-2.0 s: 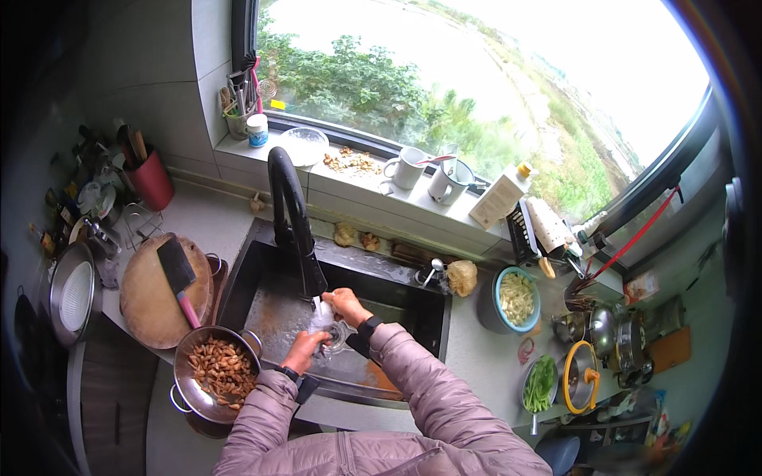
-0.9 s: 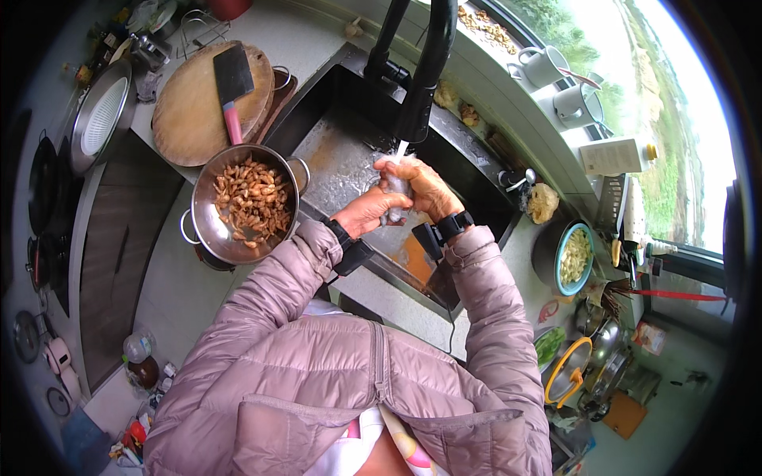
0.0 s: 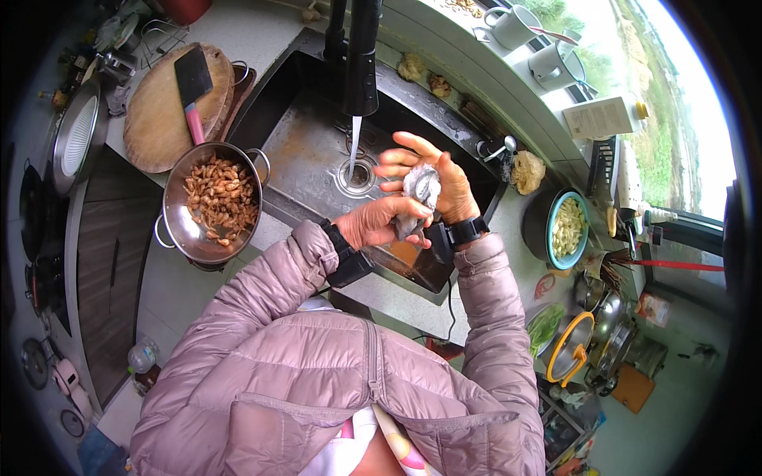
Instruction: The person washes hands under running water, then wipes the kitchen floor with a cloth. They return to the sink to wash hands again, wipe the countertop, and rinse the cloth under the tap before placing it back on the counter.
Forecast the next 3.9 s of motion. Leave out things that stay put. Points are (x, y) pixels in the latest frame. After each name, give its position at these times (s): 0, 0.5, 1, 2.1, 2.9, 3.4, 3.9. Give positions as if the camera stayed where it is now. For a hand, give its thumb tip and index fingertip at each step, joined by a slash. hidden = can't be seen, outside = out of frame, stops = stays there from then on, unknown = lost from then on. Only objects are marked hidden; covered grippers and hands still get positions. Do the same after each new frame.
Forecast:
grey-white cloth: (418, 194) (410, 200) (443, 205) (429, 213) (393, 206) (398, 204) (413, 197)
left hand: (426, 213)/(434, 207) (418, 222)/(418, 209) (433, 222)/(446, 218) (435, 232)/(431, 230) (400, 215)/(397, 211) (403, 210)/(399, 203) (408, 190)/(406, 199)
right hand: (445, 145)/(399, 138) (409, 156)/(398, 159) (471, 184)/(437, 172) (421, 187)/(398, 175) (403, 170)/(395, 173) (414, 171)/(403, 176) (429, 194)/(416, 175)

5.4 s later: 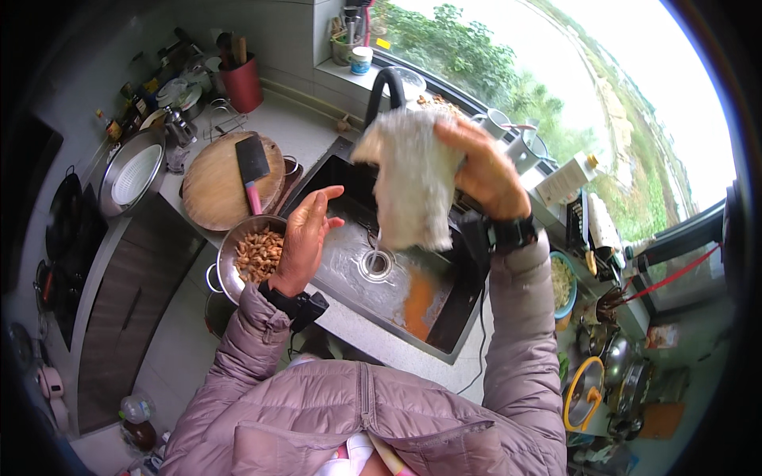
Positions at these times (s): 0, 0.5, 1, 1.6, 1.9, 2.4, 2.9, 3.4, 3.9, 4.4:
grey-white cloth: (412, 176) (397, 93) (395, 119) hidden hidden hidden hidden hidden hidden hidden
black pull-out faucet spray head: (390, 183) (390, 183) (389, 182) (395, 197) (410, 255) (419, 272) (394, 276) (435, 271) (450, 249) (441, 269)
left hand: (322, 195)/(340, 188) (308, 235)/(321, 230) (362, 254)/(371, 253) (354, 257)/(364, 255) (356, 257)/(366, 255) (364, 260)/(372, 259) (401, 268)/(395, 265) (432, 258)/(430, 253) (443, 237)/(439, 232) (435, 253)/(433, 250)
right hand: (449, 127)/(422, 121) (430, 79)/(423, 80) (394, 188)/(386, 167) (386, 215)/(390, 202) (404, 273)/(409, 263) (411, 286)/(418, 276) (384, 293)/(392, 279) (445, 291)/(456, 268) (484, 330)/(487, 323) (473, 333)/(474, 326)

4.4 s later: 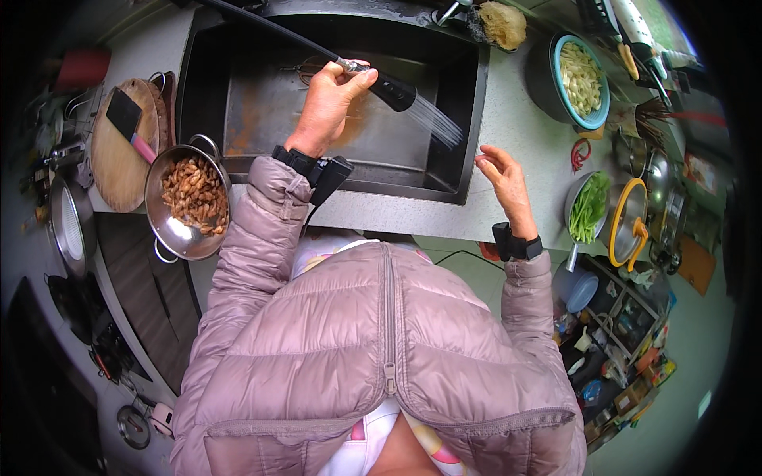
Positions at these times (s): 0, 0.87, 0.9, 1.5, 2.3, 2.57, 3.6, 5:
black pull-out faucet spray head: (392, 90) (324, 128) (319, 128) (296, 136) (291, 138) (273, 135) (323, 92) (332, 94)
small scissors with reddish-brown handles: (305, 71) (305, 71) (305, 71) (305, 71) (305, 71) (305, 71) hidden (356, 109)
left hand: (373, 71)/(370, 66) (319, 112)/(312, 103) (316, 112)/(309, 103) (297, 117)/(290, 111) (293, 121)/(285, 115) (275, 119)/(268, 114) (318, 84)/(311, 74) (327, 78)/(317, 76)
right hand: (480, 160)/(481, 148) (448, 165)/(445, 158) (445, 164)/(443, 159) (402, 170)/(405, 171) (331, 201)/(333, 190) (307, 202)/(294, 173) (391, 93)/(400, 92) (354, 105)/(348, 106)

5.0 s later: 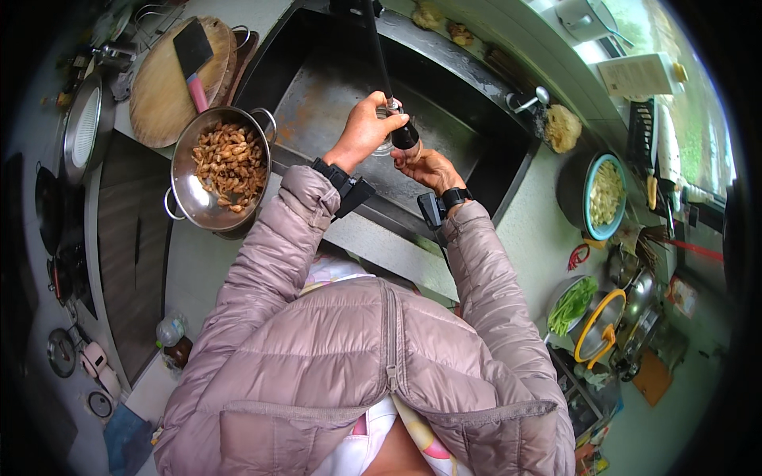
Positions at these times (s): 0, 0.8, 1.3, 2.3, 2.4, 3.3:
black pull-out faucet spray head: (402, 132) (395, 89) (378, 39) (374, 34) stops
small scissors with reddish-brown handles: (411, 152) (417, 136) (403, 111) (388, 119) (388, 120) (373, 126)
left hand: (405, 116)/(395, 109) (400, 68)/(391, 61) (385, 1)/outside (373, 118)/(381, 128) (371, 120)/(379, 129) (376, 113)/(385, 115)
right hand: (408, 146)/(400, 144) (414, 122)/(415, 127) (403, 97)/(404, 103) (398, 101)/(397, 109) (395, 104)/(394, 110) (390, 112)/(380, 112)

